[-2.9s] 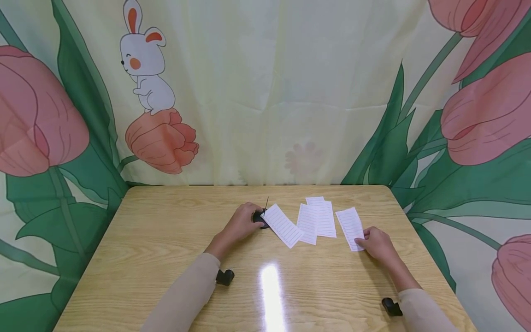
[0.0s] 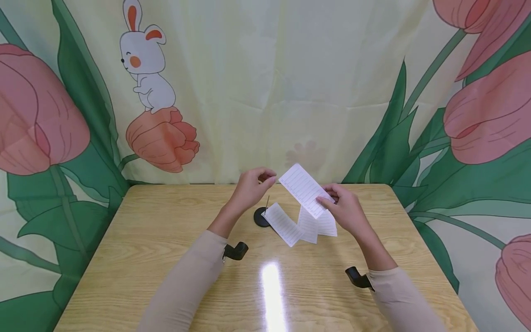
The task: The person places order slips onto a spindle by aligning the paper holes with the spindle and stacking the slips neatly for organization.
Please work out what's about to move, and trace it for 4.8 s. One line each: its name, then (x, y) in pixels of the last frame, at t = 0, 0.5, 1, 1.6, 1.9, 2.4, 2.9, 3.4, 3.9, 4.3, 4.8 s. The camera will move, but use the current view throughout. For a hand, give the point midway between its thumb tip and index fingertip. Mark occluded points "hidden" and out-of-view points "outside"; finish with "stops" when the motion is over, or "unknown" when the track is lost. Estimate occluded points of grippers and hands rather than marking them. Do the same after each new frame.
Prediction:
white lined order slip: (305, 191) (299, 194) (294, 199) (293, 203) (293, 203) (292, 203) (290, 206) (284, 217) (283, 222) stops
left hand: (279, 178) (279, 182) (275, 188) (273, 193) (273, 193) (271, 193) (271, 197) (269, 203) (267, 210) stops
right hand: (321, 196) (312, 200) (308, 204) (307, 205) (307, 206) (306, 206) (305, 210) (301, 220) (299, 226) (299, 230) (299, 231)

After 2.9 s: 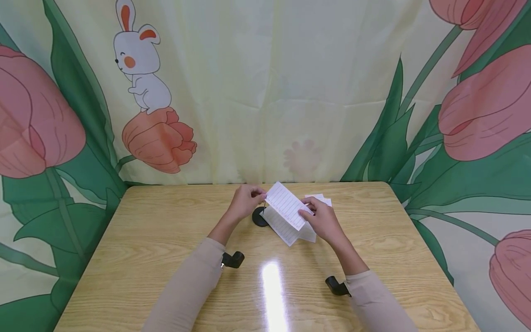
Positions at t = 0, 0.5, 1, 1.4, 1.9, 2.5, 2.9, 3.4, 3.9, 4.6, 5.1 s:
white lined order slip: (288, 206) (283, 216) (281, 221) (281, 225) stops
white lined order slip: (316, 207) (316, 207) (316, 207) (316, 207) (316, 207) (316, 207) (316, 207) (316, 207) (321, 212) (327, 214) (327, 213)
white lined order slip: (327, 203) (327, 203) (327, 203) (327, 203) (327, 203) (327, 203) (327, 203) (327, 203) (329, 221) stops
left hand: (269, 197) (267, 202) (265, 209) (265, 212) (265, 213) (263, 209) (263, 215) stops
right hand: (303, 209) (299, 219) (297, 226) (297, 229) (298, 230) (316, 224) (331, 222) (337, 227) (343, 229) stops

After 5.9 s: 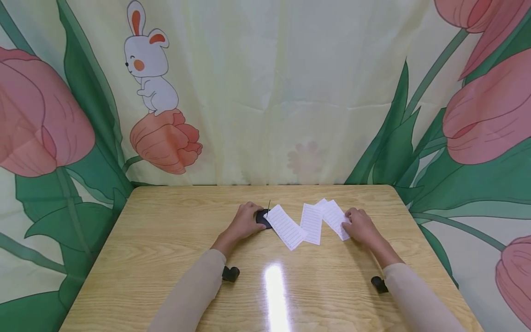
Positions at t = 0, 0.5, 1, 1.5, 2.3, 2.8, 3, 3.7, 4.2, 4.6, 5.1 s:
white lined order slip: (331, 215) (332, 215) (334, 214) (336, 215) (348, 204) (342, 197) (336, 194) (316, 193) (301, 199) (296, 202) (294, 203)
white lined order slip: (338, 221) (339, 222) (347, 227) stops
left hand: (267, 219) (267, 218) (267, 218) (267, 218) (266, 218) (266, 216) (265, 211) (269, 193) (271, 190) (273, 193) (271, 195)
right hand: (348, 222) (348, 223) (348, 224) (351, 222) (365, 210) (361, 202) (356, 199) (336, 197) (320, 203) (313, 206) (310, 206)

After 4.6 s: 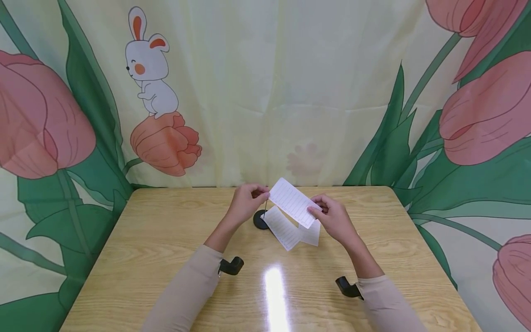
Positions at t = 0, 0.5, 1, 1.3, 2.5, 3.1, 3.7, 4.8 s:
white lined order slip: (295, 203) (292, 204) (290, 205) (290, 206) (289, 210) (284, 220) (283, 225) (283, 229)
left hand: (272, 194) (270, 196) (269, 198) (269, 198) (268, 203) (268, 208) (267, 214) (266, 217)
right hand: (312, 207) (308, 207) (307, 207) (307, 207) (305, 211) (302, 223) (300, 230) (300, 232)

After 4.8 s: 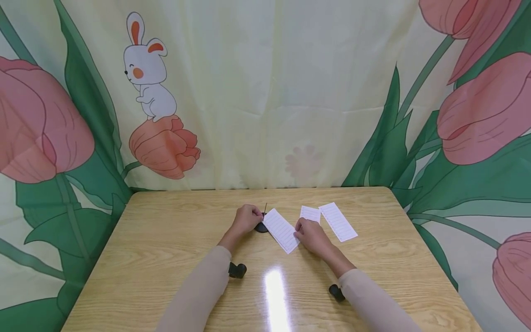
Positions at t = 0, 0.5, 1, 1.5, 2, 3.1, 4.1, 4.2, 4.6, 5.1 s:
white lined order slip: (338, 222) (338, 222) (335, 221) (337, 221) (339, 224) (341, 223) (344, 219) (344, 219) (344, 212) (336, 207)
right hand: (299, 234) (318, 228) (345, 221) (353, 231) (356, 231) (359, 230) (365, 227) (365, 226) (366, 219) (359, 212)

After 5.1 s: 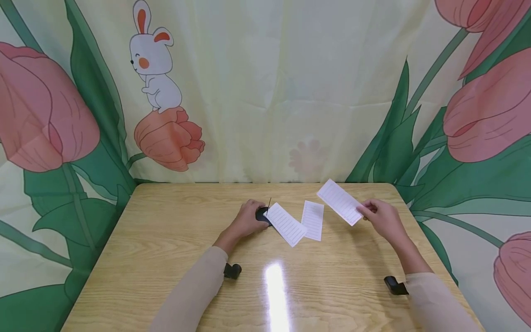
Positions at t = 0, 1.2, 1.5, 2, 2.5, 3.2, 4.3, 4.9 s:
white lined order slip: (341, 202) (309, 198) (302, 198) (296, 199) (294, 202) (293, 203) (293, 205) (293, 208)
left hand: (270, 215) (281, 188) (281, 189) (276, 191) (275, 193) (273, 194) stops
right hand: (363, 208) (331, 205) (323, 205) (316, 205) (315, 207) (313, 208) (312, 211) (311, 214)

